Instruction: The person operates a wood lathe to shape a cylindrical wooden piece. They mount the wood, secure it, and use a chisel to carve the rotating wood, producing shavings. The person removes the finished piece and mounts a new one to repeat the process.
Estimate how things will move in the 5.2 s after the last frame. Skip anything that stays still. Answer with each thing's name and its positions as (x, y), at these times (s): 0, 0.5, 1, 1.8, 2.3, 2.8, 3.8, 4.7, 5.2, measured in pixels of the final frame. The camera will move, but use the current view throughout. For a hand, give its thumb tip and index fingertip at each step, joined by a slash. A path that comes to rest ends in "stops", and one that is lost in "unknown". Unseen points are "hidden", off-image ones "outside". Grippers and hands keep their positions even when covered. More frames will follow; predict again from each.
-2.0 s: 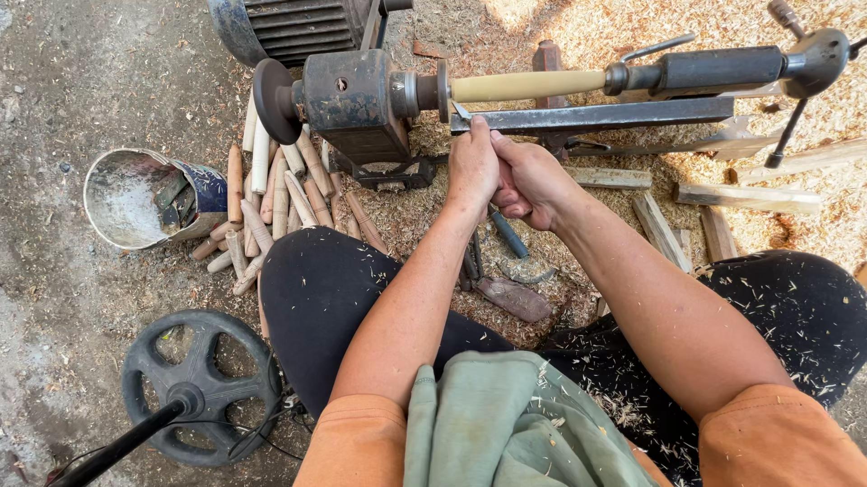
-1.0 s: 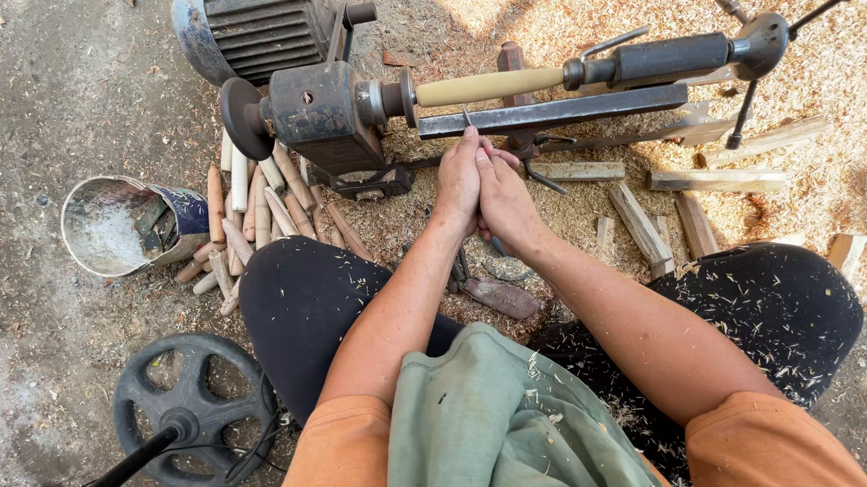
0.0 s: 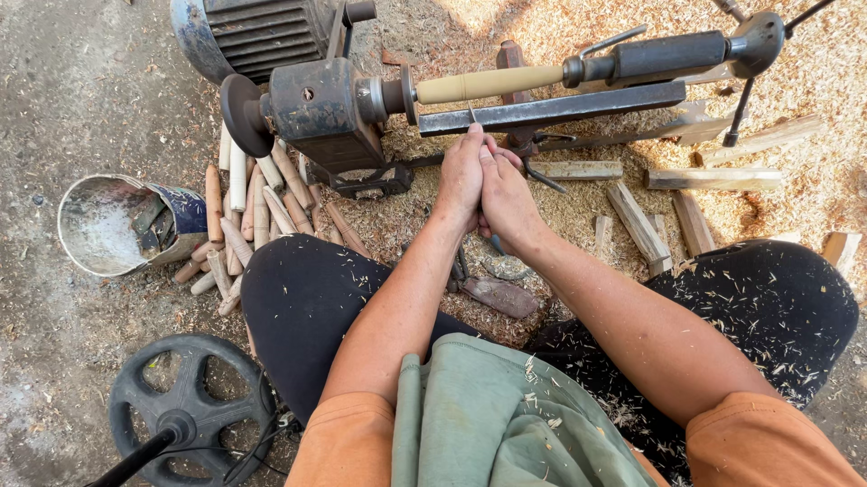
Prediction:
red-handled chisel: (480, 152) (491, 148) (509, 148) (510, 152) (509, 175) (441, 216) stops
dark metal gouge: hidden hidden hidden hidden hidden hidden (527, 185) (568, 150) (569, 150)
left hand: (471, 125)/(492, 145) (483, 124)/(504, 146) (503, 125)/(523, 148) (503, 127)/(524, 149) (507, 144)/(517, 174) (401, 141)/(399, 171) (503, 170)/(488, 199) (558, 111)/(577, 130) (556, 107)/(574, 127)
right hand: (487, 149)/(467, 172) (499, 147)/(481, 174) (519, 149)/(496, 167) (520, 150)/(497, 167) (515, 171)/(499, 203) (470, 210)/(478, 208) (530, 181)/(523, 202) (578, 117)/(581, 147) (576, 115)/(582, 144)

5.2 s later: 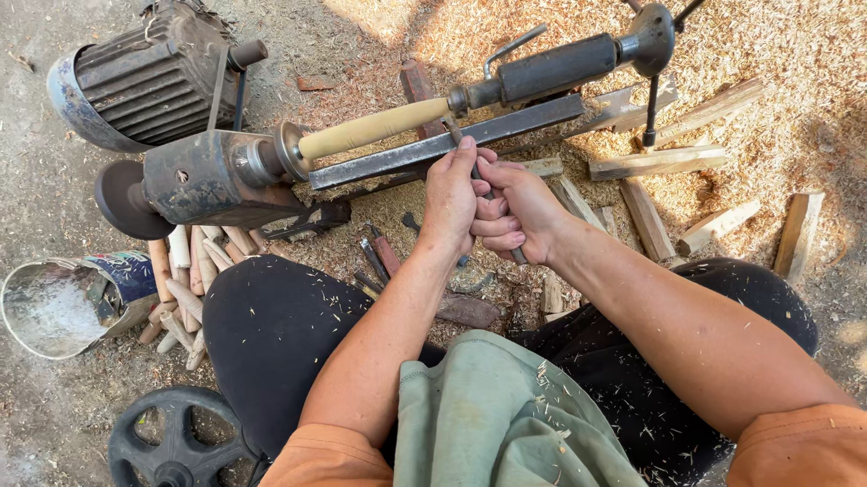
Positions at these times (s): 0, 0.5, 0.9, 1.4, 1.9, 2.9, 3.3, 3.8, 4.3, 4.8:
dark metal gouge: (484, 189) (483, 191) (482, 190) (481, 188) (483, 187) (482, 185) (482, 184) (480, 182) (479, 178) (468, 206)
left hand: (466, 143)/(491, 159) (466, 143)/(489, 160) (464, 142)/(489, 161) (465, 141)/(488, 160) (466, 142)/(490, 158) (466, 139)/(491, 156) (466, 137)/(490, 155) (461, 137)/(485, 154) (462, 134)/(486, 151) (453, 168)/(477, 188)
right hand: (481, 156)/(488, 189) (480, 156)/(489, 190) (478, 156)/(488, 192) (479, 155)/(490, 191) (481, 156)/(491, 190) (480, 153)/(490, 185) (480, 152)/(490, 185) (475, 151)/(483, 182) (476, 151)/(487, 183) (464, 181)/(476, 217)

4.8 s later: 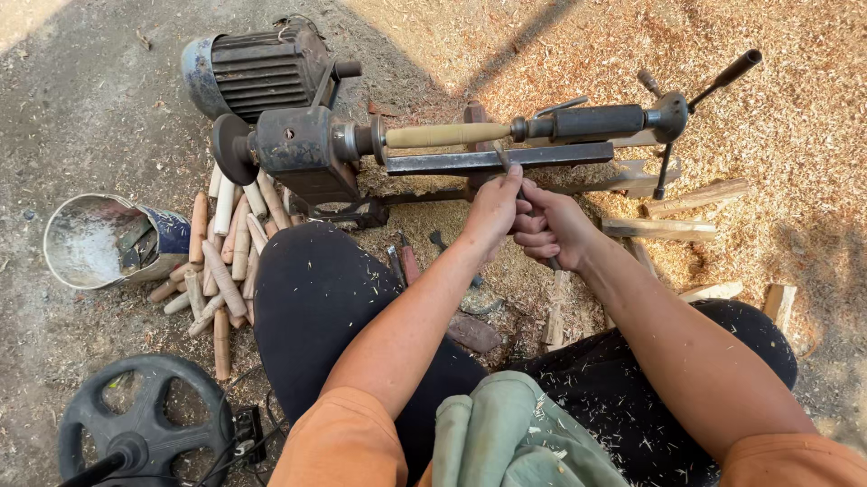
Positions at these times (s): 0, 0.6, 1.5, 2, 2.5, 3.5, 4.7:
dark metal gouge: (524, 203) (475, 280) stops
worn sandpaper strip: (473, 333) (473, 333) (472, 304) (446, 200) (466, 141) (450, 124) (473, 132)
metal tool rest bar: (499, 158) (499, 158) (479, 180) (527, 193) stops
bent metal locking lever: hidden (497, 188) (527, 242) stops
left hand: (521, 166)/(534, 190) (358, 173)/(352, 197) (366, 180)/(370, 199) (380, 176)/(377, 183) (464, 75)/(441, 81) (455, 98)/(458, 91) (491, 100)/(488, 104)
right hand: (529, 178)/(535, 208) (497, 192)/(516, 192) (436, 290)/(423, 269) (481, 216)/(493, 200) (474, 153)/(471, 148) (457, 142)/(450, 153) (478, 143)/(473, 159)

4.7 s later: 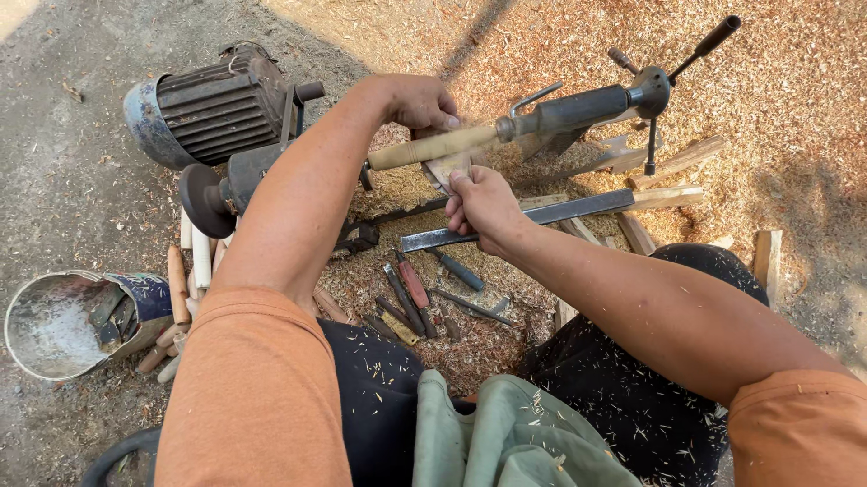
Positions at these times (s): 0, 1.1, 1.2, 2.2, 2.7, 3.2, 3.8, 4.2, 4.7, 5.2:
turned wooden handle: (432, 146) (432, 146) (432, 146) (425, 141) (413, 134) (424, 141) (420, 144) stops
worn sandpaper strip: (443, 160) (430, 150) (434, 151) (471, 270) (504, 286) stops
spoked tailstock handwheel: (650, 92) (650, 92) (650, 92) (650, 92) (629, 86) (635, 86) (644, 87) (651, 88) stops
left hand: (458, 127)/(454, 131) (457, 95)/(430, 126) (466, 94)/(437, 125) (443, 167)/(428, 155) (428, 156)/(409, 142) (442, 162)/(423, 151) (440, 163)/(425, 153) stops
right hand: (455, 173)/(452, 190) (438, 166)/(436, 178) (447, 164)/(446, 178) (523, 288)/(541, 296) (606, 139)/(613, 151) unknown

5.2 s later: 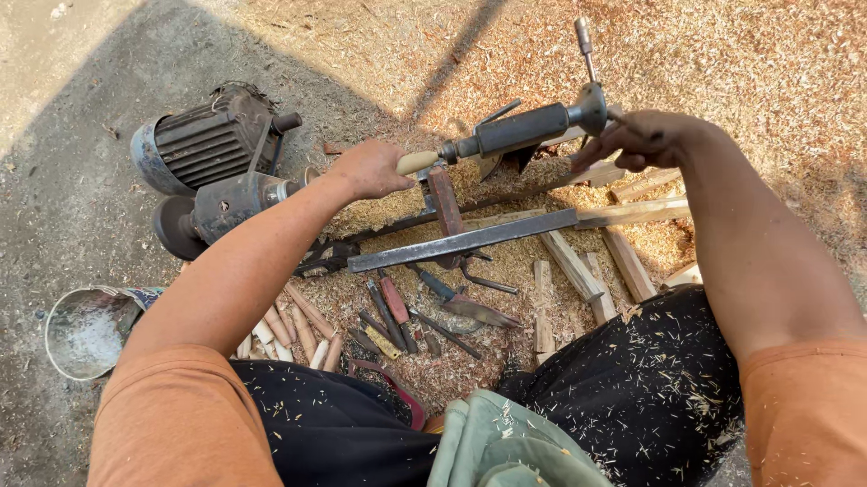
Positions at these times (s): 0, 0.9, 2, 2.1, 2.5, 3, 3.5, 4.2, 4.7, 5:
turned wooden handle: (385, 169) (385, 169) (200, 259) (187, 200) stops
faceted wooden blank: (504, 219) (504, 219) (504, 219) (504, 219) (504, 219) (540, 215) (585, 210) (390, 158) (379, 153) (387, 150)
spoked tailstock handwheel: (592, 108) (585, 116) hidden hidden (564, 115) (564, 115) (564, 115) (564, 115) (568, 83) (583, 80)
left hand: (412, 186)/(401, 176) (411, 191)/(403, 175) (201, 263)/(203, 261) (195, 260)/(179, 256) (232, 246)/(229, 218) (347, 202)/(360, 199) (337, 188)/(352, 190) (397, 149)/(409, 139) (386, 141)/(396, 133) (391, 138)/(404, 132)
right hand: (606, 127)/(584, 125) (604, 132)/(588, 138) (546, 111)/(539, 106) (545, 109)/(538, 103) (632, 130)/(624, 133) (542, 249)/(552, 247) (614, 225)/(634, 218) (596, 133)/(589, 153) (619, 58)/(607, 70) (609, 82)/(598, 88)

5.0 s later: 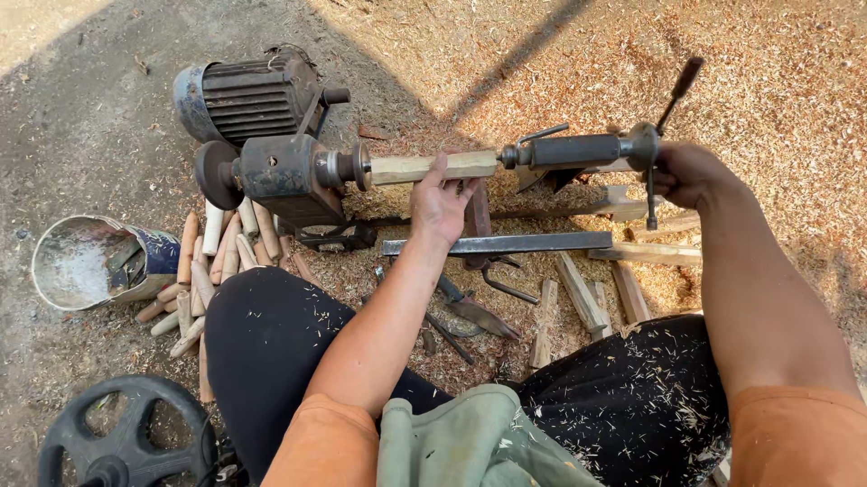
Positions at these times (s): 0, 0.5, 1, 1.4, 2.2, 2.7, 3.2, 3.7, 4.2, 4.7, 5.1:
faceted wooden blank: (432, 168) (431, 176) (417, 181) (415, 181) (430, 172) (445, 170) (444, 170) (441, 173) (442, 174) (441, 174) (451, 175)
spoked tailstock handwheel: (643, 146) (620, 154) (606, 161) (606, 159) (626, 155) (700, 146) (734, 147) (735, 145) (725, 149) (716, 150) (726, 154)
left hand: (438, 157)/(449, 153) (455, 165)/(454, 165) (450, 162)/(448, 164) (447, 162)/(444, 164) stops
right hand: (644, 148)/(633, 151) (638, 175)/(629, 182) (621, 188)/(609, 184) (622, 189)/(610, 182) (686, 157)/(674, 165) (713, 127)/(689, 121) (727, 116)/(688, 122) (713, 117)/(683, 123) (719, 117)/(681, 120) (693, 128)/(669, 144) (679, 126)/(650, 130)

